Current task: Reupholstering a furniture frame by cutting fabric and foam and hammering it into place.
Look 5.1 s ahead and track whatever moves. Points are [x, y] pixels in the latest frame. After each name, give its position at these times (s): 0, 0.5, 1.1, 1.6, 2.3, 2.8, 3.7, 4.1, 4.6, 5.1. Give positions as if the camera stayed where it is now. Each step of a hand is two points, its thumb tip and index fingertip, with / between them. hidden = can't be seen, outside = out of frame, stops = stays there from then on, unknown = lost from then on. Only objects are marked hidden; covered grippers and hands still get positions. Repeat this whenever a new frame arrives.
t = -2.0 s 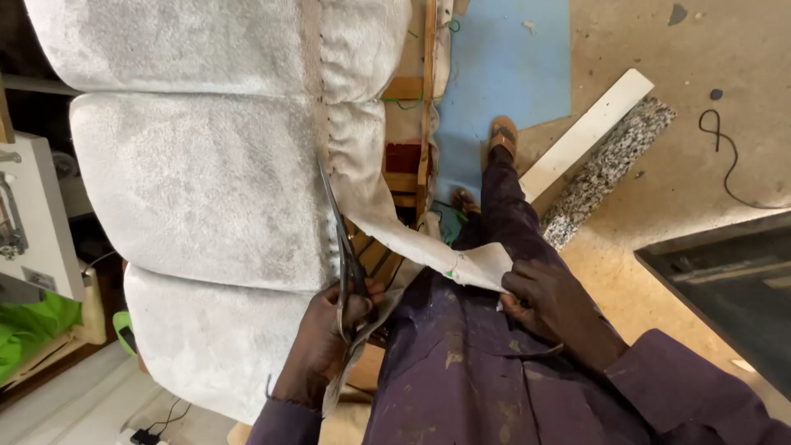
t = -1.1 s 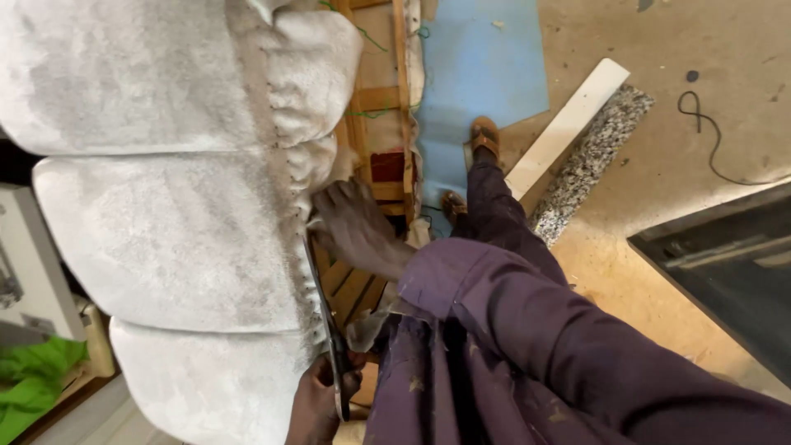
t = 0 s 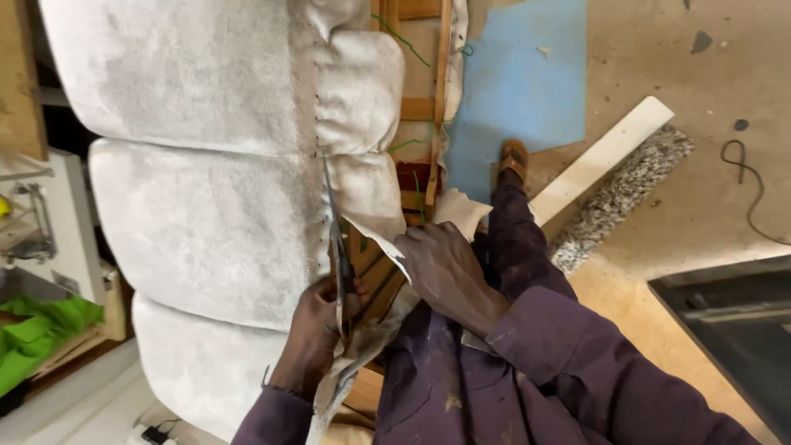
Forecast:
large black-handled scissors: [339, 251] [332, 223] [333, 197] [334, 212] [348, 203] [352, 249] [328, 170] [327, 149] [328, 113] [328, 86]
wide off-white fabric strip: [393, 241] [401, 231] [422, 226] [435, 226] [457, 196] [347, 97] [372, 129] [379, 138] [402, 136] [424, 132]
left hand: [362, 296]/[358, 279] [367, 274]/[362, 266] [368, 249]/[361, 246] [373, 263]/[361, 261] [376, 259]/[354, 284] [361, 329]/[354, 312] [346, 229]/[361, 222] [359, 205]/[362, 208] [361, 167]/[364, 174] [376, 147]/[366, 151]
right hand: [402, 253]/[400, 252] [425, 264]/[432, 262] [462, 268]/[470, 270] [474, 264]/[473, 259] [531, 207]/[523, 194] [343, 167]/[339, 139] [381, 163]/[383, 164] [397, 154]/[398, 155] [430, 133]/[427, 139] [467, 148]/[485, 166]

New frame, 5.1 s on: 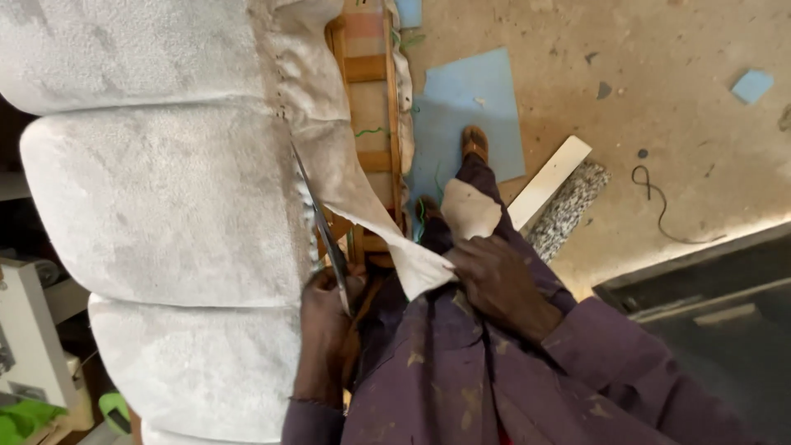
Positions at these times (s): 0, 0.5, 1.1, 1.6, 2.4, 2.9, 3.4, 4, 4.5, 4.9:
large black-handled scissors: [324, 227] [322, 212] [320, 183] [317, 167] [318, 166] [314, 134] [327, 152] [339, 221] [308, 93] [314, 97]
wide off-white fabric strip: [408, 253] [431, 254] [455, 244] [458, 215] [460, 202] [480, 184] [454, 132] [300, 54] [342, 79] [344, 78]
left hand: [373, 278]/[361, 273] [372, 265]/[360, 260] [367, 220]/[355, 224] [363, 208]/[351, 203] [354, 207]/[346, 199] [353, 182]/[351, 173] [371, 179]/[358, 225] [361, 271]/[358, 270] [342, 153]/[350, 156] [346, 147]/[344, 151]
right hand: [446, 268]/[461, 277] [489, 275]/[485, 281] [523, 268]/[514, 271] [550, 252]/[544, 261] [564, 252]/[538, 239] [606, 236]/[572, 218] [583, 157]/[574, 151] [304, 84]/[320, 87] [350, 85]/[359, 92] [354, 69]/[383, 78]

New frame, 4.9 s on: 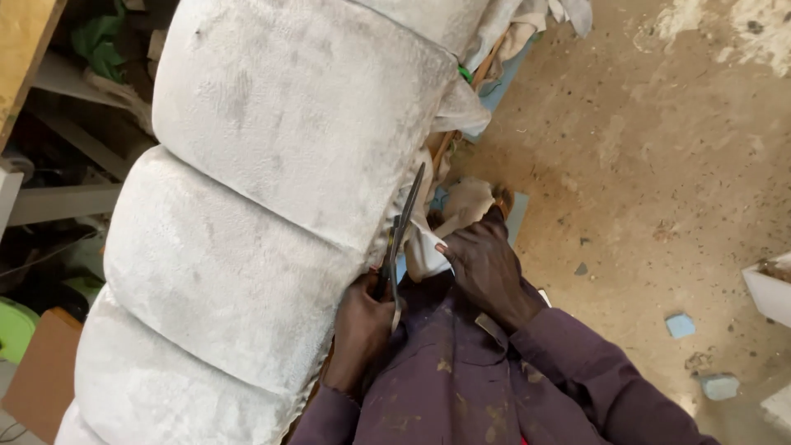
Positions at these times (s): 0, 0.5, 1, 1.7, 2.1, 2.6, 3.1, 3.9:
large black-handled scissors: [395, 241] [397, 241] [409, 220] [414, 197] [423, 192] [429, 183] [430, 162] [439, 137]
wide off-white fabric strip: [426, 245] [445, 250] [456, 251] [477, 259] [496, 254] [510, 257] [514, 257] [533, 247]
left hand: [403, 299]/[396, 289] [408, 305]/[400, 313] [416, 277]/[404, 277] [425, 255]/[414, 257] [430, 254]/[424, 254] [436, 237]/[425, 236] [437, 226]/[428, 227] [453, 207]/[436, 199]
right hand: [438, 247]/[454, 261] [471, 254]/[486, 272] [497, 271]/[506, 286] [515, 285]/[525, 300] [544, 290]/[547, 301] [566, 298]/[563, 307] [563, 303]/[565, 315] [595, 313]/[594, 317]

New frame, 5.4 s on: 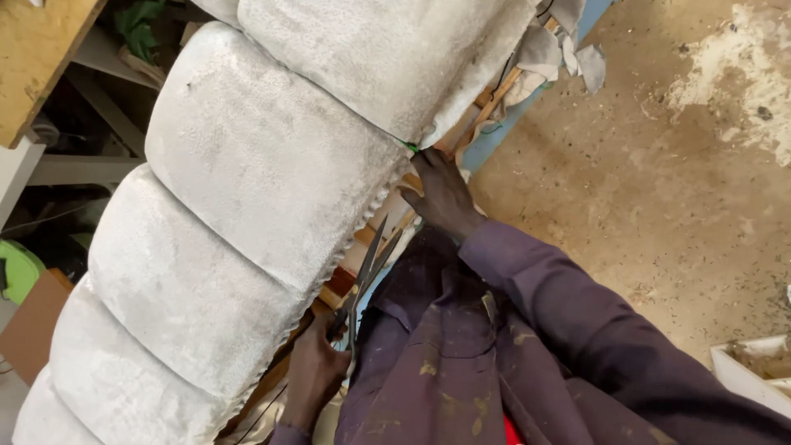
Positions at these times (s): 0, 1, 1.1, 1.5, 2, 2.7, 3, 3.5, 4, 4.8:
large black-handled scissors: [358, 287] [397, 213] [398, 209] [410, 200] [413, 199] [409, 230] [386, 243] [415, 184] [417, 207] [396, 208]
wide off-white fabric strip: [414, 179] [449, 214] [442, 220] [447, 222] [454, 227] [491, 174] stops
green cord piece: [413, 147] [413, 147] [413, 147] [413, 147] [413, 147] [413, 147] [435, 162] [447, 190] [463, 231] [483, 181]
narrow off-white fabric strip: [467, 93] [467, 93] [467, 93] [467, 93] [467, 93] [467, 93] [467, 93] [467, 93] [467, 93] [468, 109]
left hand: [343, 355]/[343, 325] [400, 262]/[387, 257] [384, 264]/[377, 257] [410, 252]/[393, 241] [413, 253]/[403, 241] [374, 294]/[376, 268] [371, 310]/[369, 296] [420, 245]/[411, 249] [419, 261]/[403, 254] [383, 271]/[387, 272]
right hand: [399, 187]/[409, 160] [432, 213]/[426, 219] [427, 211]/[425, 226] [432, 210]/[433, 220] [445, 222]/[440, 229] [421, 185]/[441, 142] [433, 164]/[432, 178] [445, 190]/[437, 210] [453, 242]/[449, 254] [435, 153]/[439, 187]

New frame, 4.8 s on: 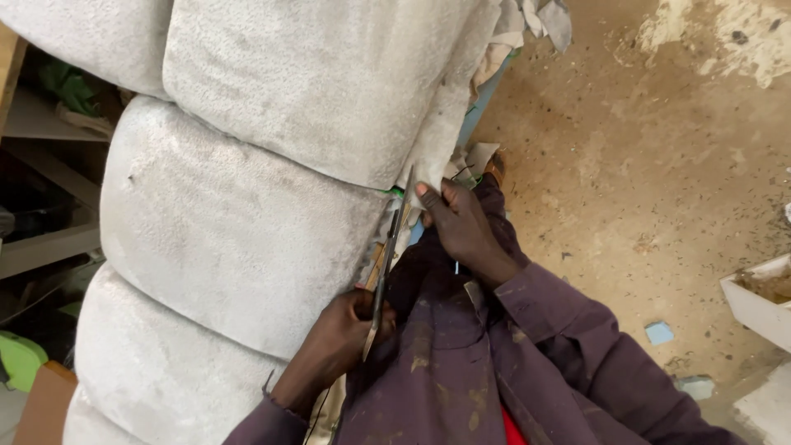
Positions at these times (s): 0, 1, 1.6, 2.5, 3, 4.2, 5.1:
large black-handled scissors: [388, 251] [393, 221] [404, 194] [428, 156] [435, 128] [454, 86] [467, 53]
narrow off-white fabric strip: [442, 130] [443, 132] [442, 133] [501, 163] [521, 162] [537, 137] [563, 98]
left hand: [389, 322]/[394, 323] [403, 300]/[386, 300] [414, 259]/[398, 267] [433, 231]/[418, 230] [444, 203]/[431, 193] [471, 158]/[459, 143] [478, 137]/[470, 120]
right hand: [418, 187]/[429, 219] [426, 185]/[413, 197] [441, 190]/[425, 191] [495, 210]/[482, 234] [511, 216]/[495, 234] [558, 226]/[550, 251] [615, 217]/[617, 242]

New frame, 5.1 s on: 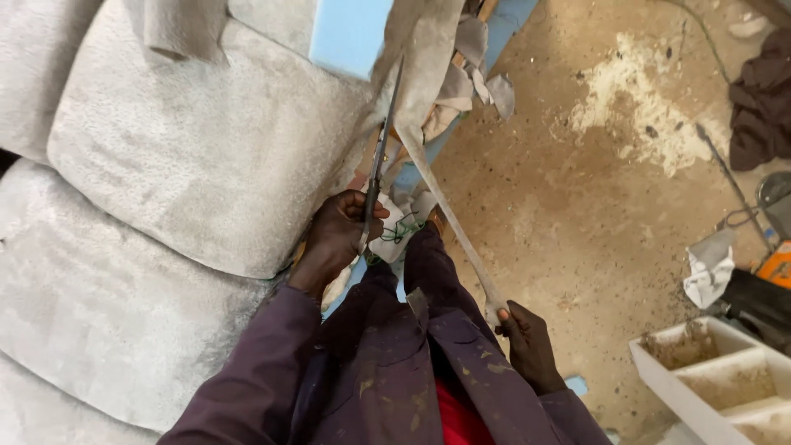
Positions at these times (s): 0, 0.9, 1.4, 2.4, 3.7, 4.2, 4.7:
large black-handled scissors: [379, 151] [397, 139] [386, 174] [385, 136] [400, 100] [397, 102] [409, 92]
narrow off-white fabric strip: [447, 213] [467, 198] [439, 168] [423, 86] [427, 97] [428, 110] [453, 117]
left hand: [385, 226]/[379, 208] [386, 200]/[383, 204] [374, 228]/[369, 227] [394, 202]/[382, 207] [402, 168]/[393, 173] [410, 177]/[389, 178] [432, 160]/[398, 160]
right hand: [500, 310]/[503, 332] [512, 283]/[520, 301] [476, 195]/[486, 168] [424, 95]/[402, 108] [448, 104]/[422, 109] [447, 116]/[424, 124] [472, 129]/[460, 156]

